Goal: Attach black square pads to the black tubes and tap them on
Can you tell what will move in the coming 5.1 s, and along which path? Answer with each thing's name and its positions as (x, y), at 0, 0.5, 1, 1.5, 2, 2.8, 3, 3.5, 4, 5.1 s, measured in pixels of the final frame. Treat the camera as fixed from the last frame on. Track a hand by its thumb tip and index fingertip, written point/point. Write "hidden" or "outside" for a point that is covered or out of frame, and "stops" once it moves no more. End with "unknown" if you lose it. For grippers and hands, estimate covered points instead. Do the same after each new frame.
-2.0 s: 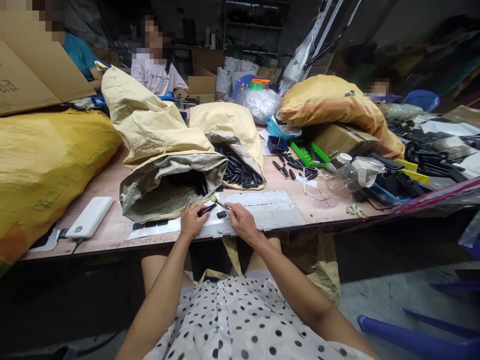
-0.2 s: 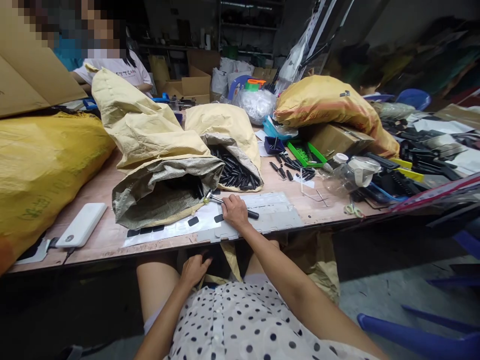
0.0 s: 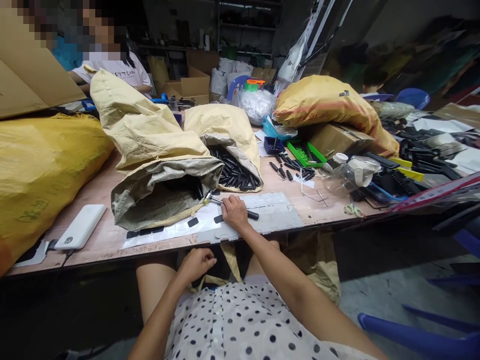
small yellow-tipped hammer with black handle: (232, 207) (231, 207) (230, 206) (232, 207) (233, 208) (224, 216) (219, 222) (232, 207) stops
black tube: hidden hidden hidden (204, 211) (203, 214) (205, 214) (205, 214) (206, 218) (204, 251) hidden
left hand: (213, 260)/(213, 262) (201, 194)/(199, 192) (202, 195)/(200, 194) (204, 216)/(204, 213) (204, 217)/(204, 213) (203, 217)/(205, 213) (204, 217)/(204, 216) (204, 221)/(205, 218) (204, 252)/(209, 250) (192, 197)/(196, 196)
right hand: (222, 205)/(221, 203) (221, 205)/(220, 203) (221, 204)/(221, 203) (221, 204)/(221, 202) (224, 205)/(218, 199) (223, 218)/(216, 211) (219, 223)/(211, 217) (223, 204)/(220, 201) stops

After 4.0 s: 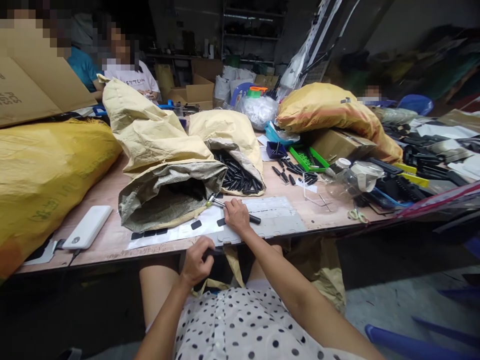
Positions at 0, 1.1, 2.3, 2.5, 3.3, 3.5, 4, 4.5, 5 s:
small yellow-tipped hammer with black handle: (234, 211) (233, 211) (229, 214) (227, 221) (232, 208) stops
left hand: (207, 255)/(212, 253) (195, 200)/(199, 199) (204, 220)/(207, 215) (205, 220)/(207, 216) (206, 221)/(207, 218) (204, 218)/(206, 217) (212, 262)/(214, 264) (197, 204)/(198, 206) (184, 193)/(182, 192)
right hand: (224, 208)/(224, 207) (223, 208)/(223, 206) (229, 216)/(222, 209) (227, 222)/(220, 216) (223, 204)/(220, 201) stops

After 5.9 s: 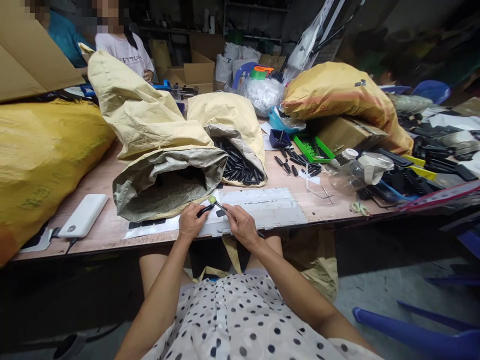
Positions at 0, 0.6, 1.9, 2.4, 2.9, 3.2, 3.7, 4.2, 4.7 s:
small yellow-tipped hammer with black handle: (227, 211) (223, 210) (230, 199) (230, 200) (230, 199) (230, 200) (225, 205) (223, 209) (232, 203)
left hand: (205, 211)/(207, 208) (206, 211)/(207, 208) (210, 251)/(212, 250) (185, 188)/(183, 190) (171, 181)/(171, 179) (204, 209)/(205, 205) stops
right hand: (227, 213)/(219, 205) (223, 211)/(216, 205) (220, 196)/(220, 194) (220, 196)/(220, 195) (220, 195)/(219, 194) (220, 195)/(220, 195) (223, 206)/(217, 199) (223, 212)/(215, 205) (223, 198)/(217, 192)

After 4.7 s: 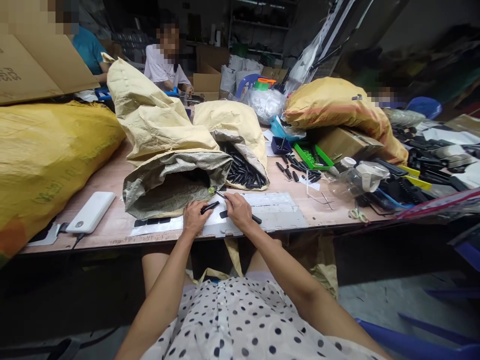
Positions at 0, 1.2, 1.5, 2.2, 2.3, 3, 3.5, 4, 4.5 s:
small yellow-tipped hammer with black handle: (235, 206) (234, 203) (234, 203) (234, 203) (234, 203) (234, 203) (228, 212) (226, 212) (237, 204)
left hand: (208, 209)/(209, 206) (212, 255)/(211, 255) (215, 262)/(212, 265) (189, 182)/(192, 176) (189, 183)/(191, 178) (207, 210)/(208, 207) stops
right hand: (227, 200)/(221, 195) (225, 198)/(222, 193) (225, 198)/(222, 194) (224, 199)/(223, 196) (224, 199)/(223, 196) (226, 199)/(222, 194) (227, 212)/(221, 205) (225, 213)/(218, 206) (228, 200)/(225, 196)

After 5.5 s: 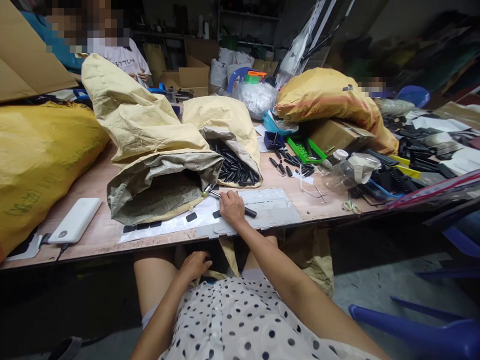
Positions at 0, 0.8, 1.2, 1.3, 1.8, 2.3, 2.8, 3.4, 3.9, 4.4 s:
small yellow-tipped hammer with black handle: (230, 203) (230, 203) (230, 203) (229, 203) (224, 207) (220, 214) (234, 207) stops
black tube: hidden hidden (201, 209) (201, 210) (201, 210) (201, 210) (203, 210) (200, 214) (209, 249) hidden
left hand: (209, 260)/(209, 261) (192, 188)/(197, 185) (199, 212)/(201, 205) (200, 213)/(202, 208) (201, 213)/(203, 208) (202, 212)/(203, 209) (203, 213)/(204, 209) (199, 218)/(199, 213) (209, 250)/(208, 246) (218, 264)/(214, 264)
right hand: (220, 200)/(220, 197) (220, 200)/(219, 198) (220, 199)/(219, 198) (220, 199)/(219, 198) (224, 209)/(216, 201) (219, 216)/(211, 209) (224, 203)/(220, 198) (223, 205)/(222, 203) stops

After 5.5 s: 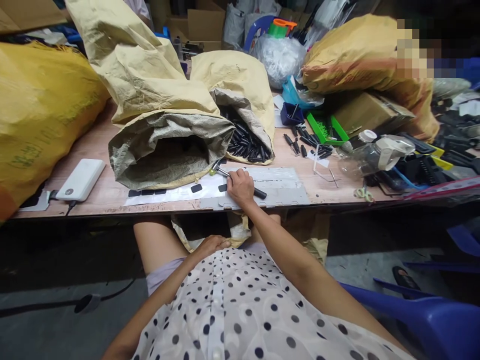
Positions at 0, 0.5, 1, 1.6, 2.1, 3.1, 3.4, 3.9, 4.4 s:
small yellow-tipped hammer with black handle: (239, 182) (239, 183) (239, 184) (238, 183) (229, 187) (240, 181) stops
left hand: (233, 243)/(220, 249) (212, 184)/(210, 192) (204, 147)/(204, 147) (209, 191)/(210, 188) (208, 189)/(209, 186) (209, 190)/(210, 187) (210, 189)/(210, 187) (211, 233)/(214, 230) (170, 123)/(152, 104)
right hand: (229, 178)/(229, 177) (228, 179)/(228, 177) (228, 180)/(227, 179) (228, 180)/(227, 178) (231, 188)/(223, 181) (231, 177)/(226, 172) stops

